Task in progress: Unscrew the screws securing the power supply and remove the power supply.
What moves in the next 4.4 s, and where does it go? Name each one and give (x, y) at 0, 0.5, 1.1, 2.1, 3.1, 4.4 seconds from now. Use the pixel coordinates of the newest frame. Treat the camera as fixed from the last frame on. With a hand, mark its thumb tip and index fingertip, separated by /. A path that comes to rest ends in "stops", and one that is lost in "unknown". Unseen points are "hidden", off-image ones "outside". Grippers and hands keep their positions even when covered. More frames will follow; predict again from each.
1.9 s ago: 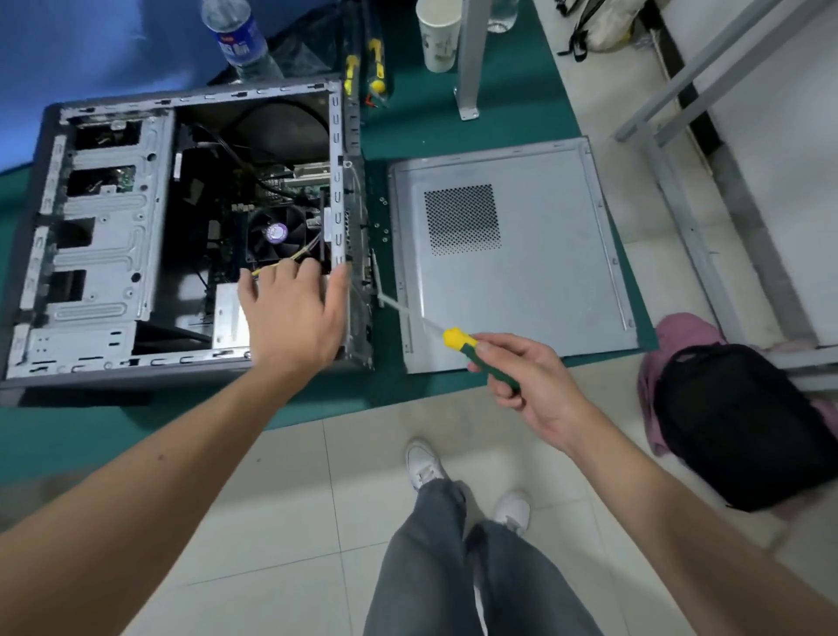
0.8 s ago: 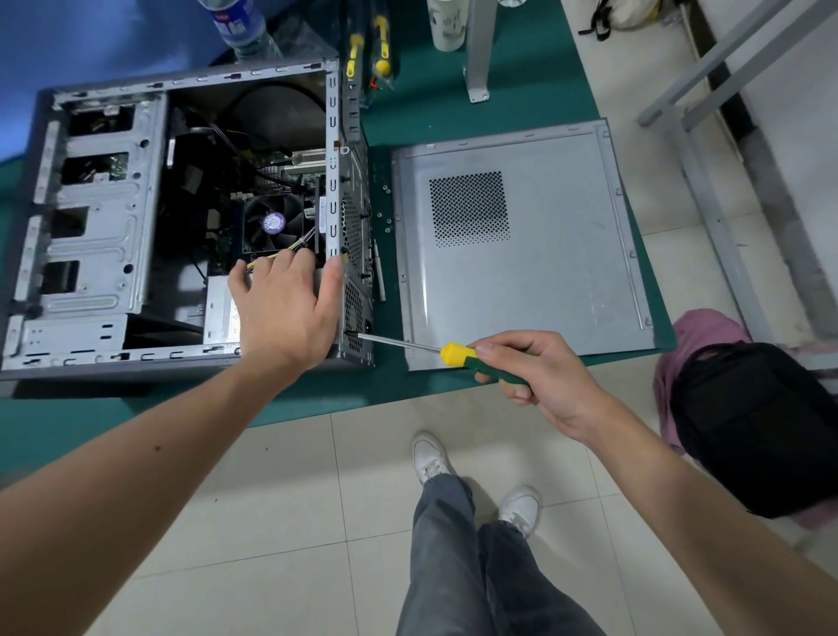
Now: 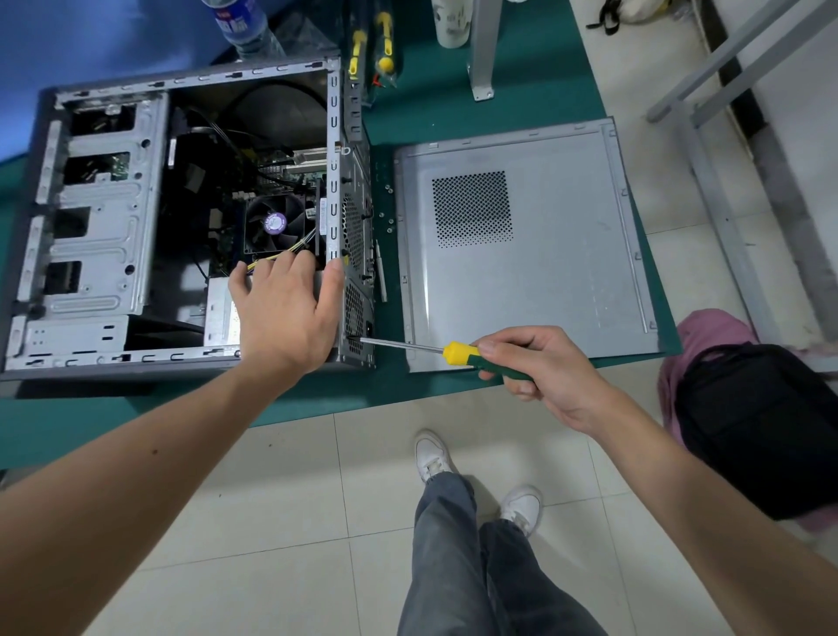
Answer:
green and yellow screwdriver: (457, 354) (457, 334) stops
right hand: (481, 348)/(471, 351) (481, 321)/(473, 328) (503, 295)/(488, 323) (501, 303)/(503, 323) (505, 311)/(507, 295) (504, 308)/(497, 311)

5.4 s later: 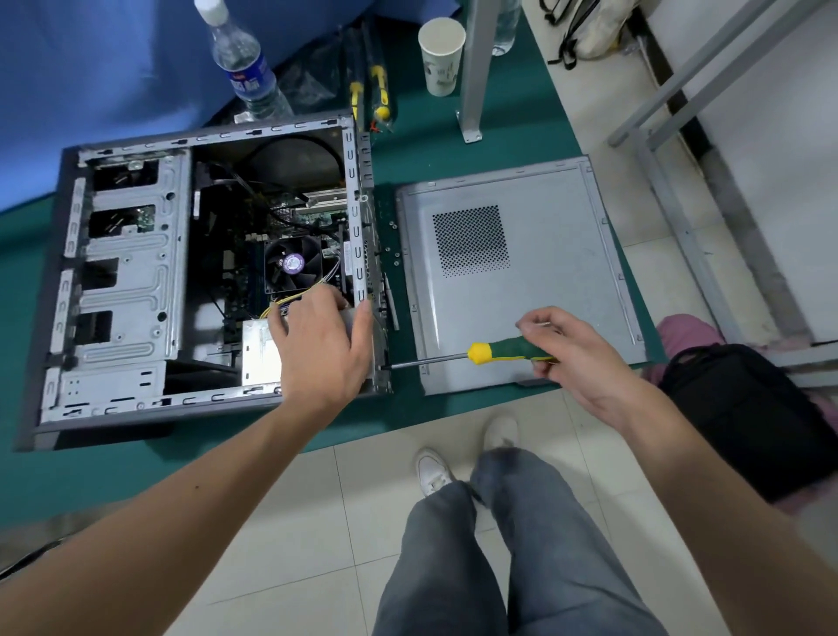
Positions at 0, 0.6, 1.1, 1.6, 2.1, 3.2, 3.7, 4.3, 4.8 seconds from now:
green and yellow screwdriver: (481, 353) (480, 358) (512, 336) (469, 281) (445, 256) (469, 322) (473, 347) (466, 340) (462, 334)
small metal screw: (390, 367) (390, 367) (388, 348) (421, 328) hidden hidden hidden hidden hidden
left hand: (359, 300)/(344, 318) (385, 362)/(385, 358) (385, 340)/(388, 345) (428, 318)/(433, 342) (335, 245)/(330, 271) (355, 256)/(331, 303) (356, 269)/(341, 313) (365, 274)/(341, 319) (362, 275)/(344, 319)
right hand: (522, 327)/(518, 333) (525, 334)/(516, 335) (554, 333)/(546, 331) (423, 322)/(430, 319) (420, 286)/(422, 289) (459, 361)/(452, 336) (480, 370)/(474, 354) (487, 330)/(482, 337) (483, 326)/(477, 332)

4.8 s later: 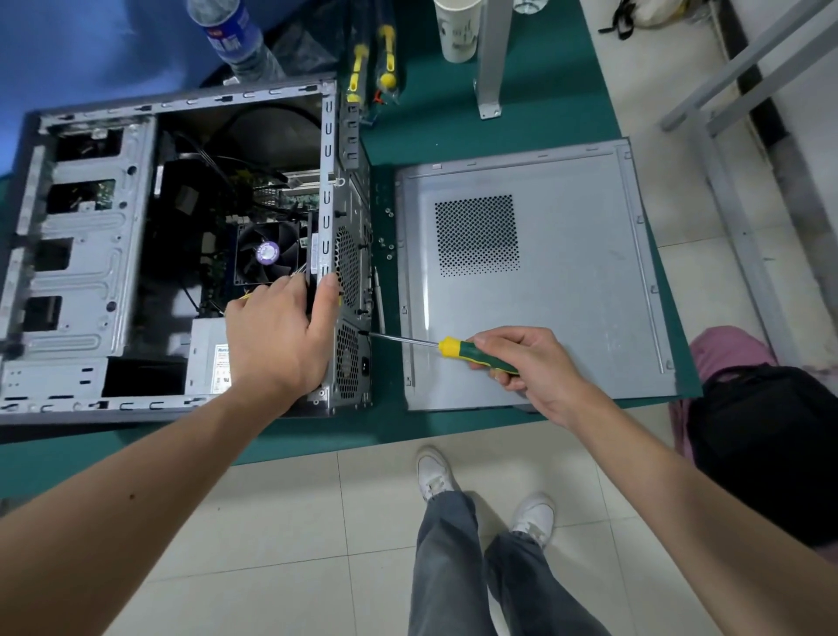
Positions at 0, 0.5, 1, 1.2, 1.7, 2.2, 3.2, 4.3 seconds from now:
green and yellow screwdriver: (450, 348) (451, 347) (450, 338) (450, 337) (450, 340) (450, 338) (451, 337) (450, 326)
right hand: (476, 340)/(468, 347) (476, 339)/(469, 347) (474, 337)/(469, 332) (475, 315)/(469, 342) (486, 313)/(484, 341) (486, 317)/(485, 338) (479, 345)/(487, 321) (490, 313)/(494, 310)

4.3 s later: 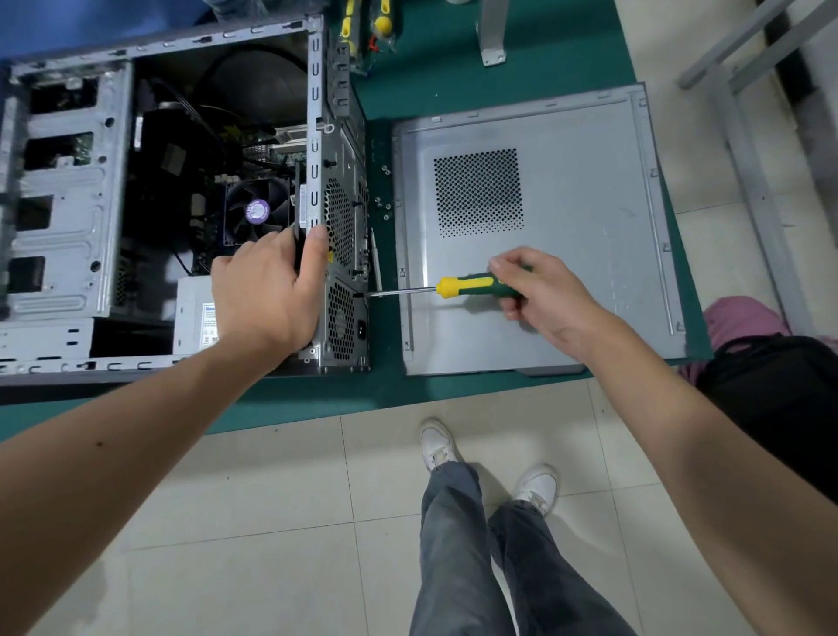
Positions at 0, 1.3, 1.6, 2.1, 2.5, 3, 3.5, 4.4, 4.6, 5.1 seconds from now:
green and yellow screwdriver: (449, 287) (448, 302) (450, 295) (448, 301) (448, 303) (448, 308) (449, 305) (450, 297) (450, 294) (451, 302)
right hand: (490, 272)/(495, 269) (476, 311)/(487, 298) (487, 295)/(492, 280) (482, 297)/(488, 290) (485, 285)/(486, 293) (486, 284)/(480, 300) (483, 286)/(480, 298) (488, 296)/(494, 272) (487, 296)/(496, 268) (485, 290)/(489, 280)

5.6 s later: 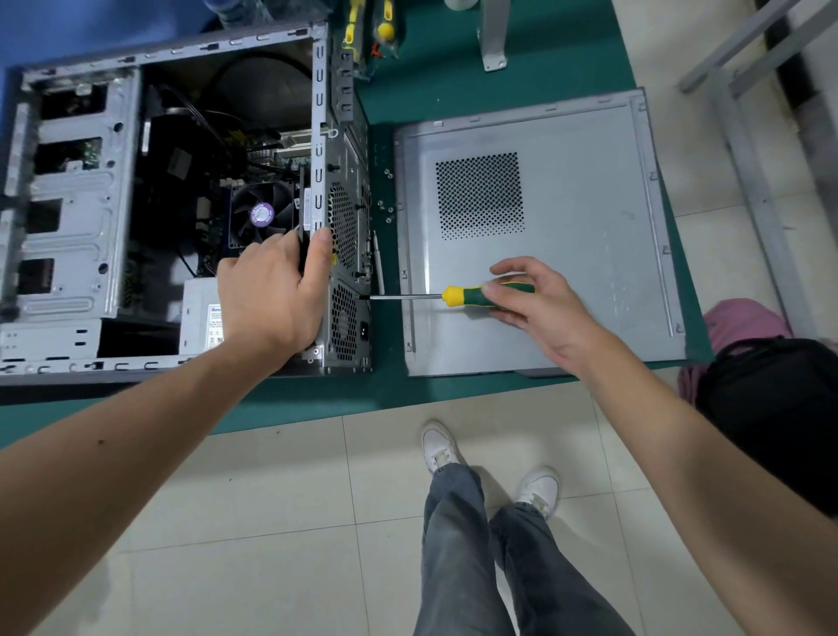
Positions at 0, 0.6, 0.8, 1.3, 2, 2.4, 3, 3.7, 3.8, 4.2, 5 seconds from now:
green and yellow screwdriver: (454, 296) (455, 301) (454, 302) (503, 291) (514, 318) (445, 295) (309, 197) (62, 176) (63, 181) (100, 185) (77, 182)
small metal screw: (371, 298) (373, 298) (377, 300) (411, 248) hidden hidden hidden hidden hidden hidden hidden
left hand: (319, 228)/(298, 281) (368, 279)/(369, 276) (361, 276)/(365, 278) (408, 249)/(395, 251) (374, 227)/(393, 194) (310, 267)/(301, 231) (273, 233)/(311, 241) (34, 219)/(34, 262) (40, 221)/(36, 260) (73, 213)/(67, 233) (224, 281)/(230, 266)
right hand: (489, 283)/(493, 279) (489, 292)/(497, 272) (491, 295)/(499, 274) (551, 287)/(547, 290) (514, 348)/(500, 339) (434, 328)/(432, 307) (282, 209)/(306, 201) (272, 245)/(344, 244) (278, 237)/(333, 245) (284, 236)/(325, 250) (294, 265)/(322, 297)

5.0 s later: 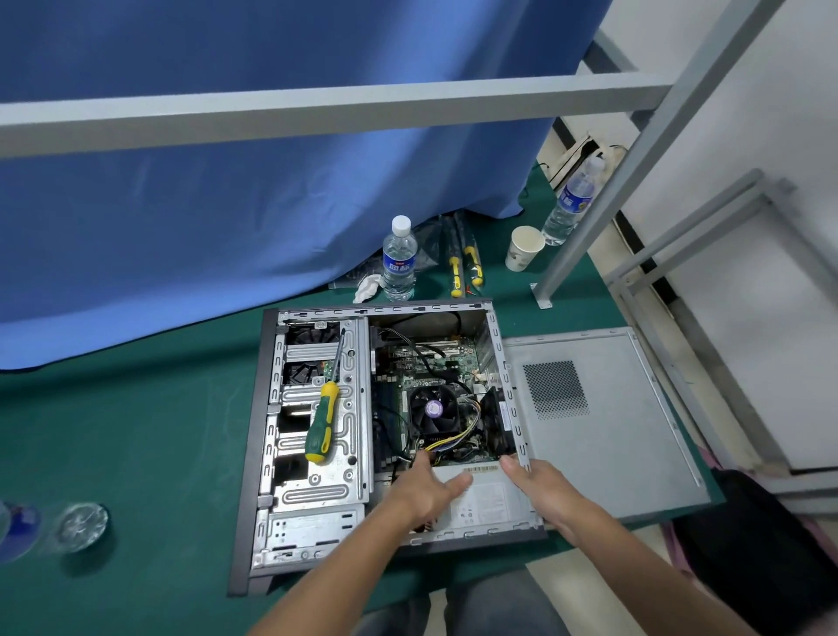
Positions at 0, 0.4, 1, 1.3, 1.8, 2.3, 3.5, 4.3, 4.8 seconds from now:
silver power supply with cables: (477, 498) (479, 498) (479, 496) (476, 496) (464, 498) (459, 499) stops
left hand: (473, 471)/(431, 452) (465, 466)/(442, 458) (476, 481)/(438, 463) (471, 478)/(435, 462) (456, 483)/(418, 461) (444, 453)/(432, 444) (423, 448)/(409, 447) (454, 485)/(397, 465) (451, 475)/(402, 461)
right hand: (498, 454)/(497, 473) (504, 453)/(498, 479) (507, 454)/(495, 479) (504, 456)/(494, 480) (503, 455)/(496, 474) (505, 454)/(493, 474) (503, 450)/(501, 466) (458, 475)/(481, 451) (461, 466)/(474, 455)

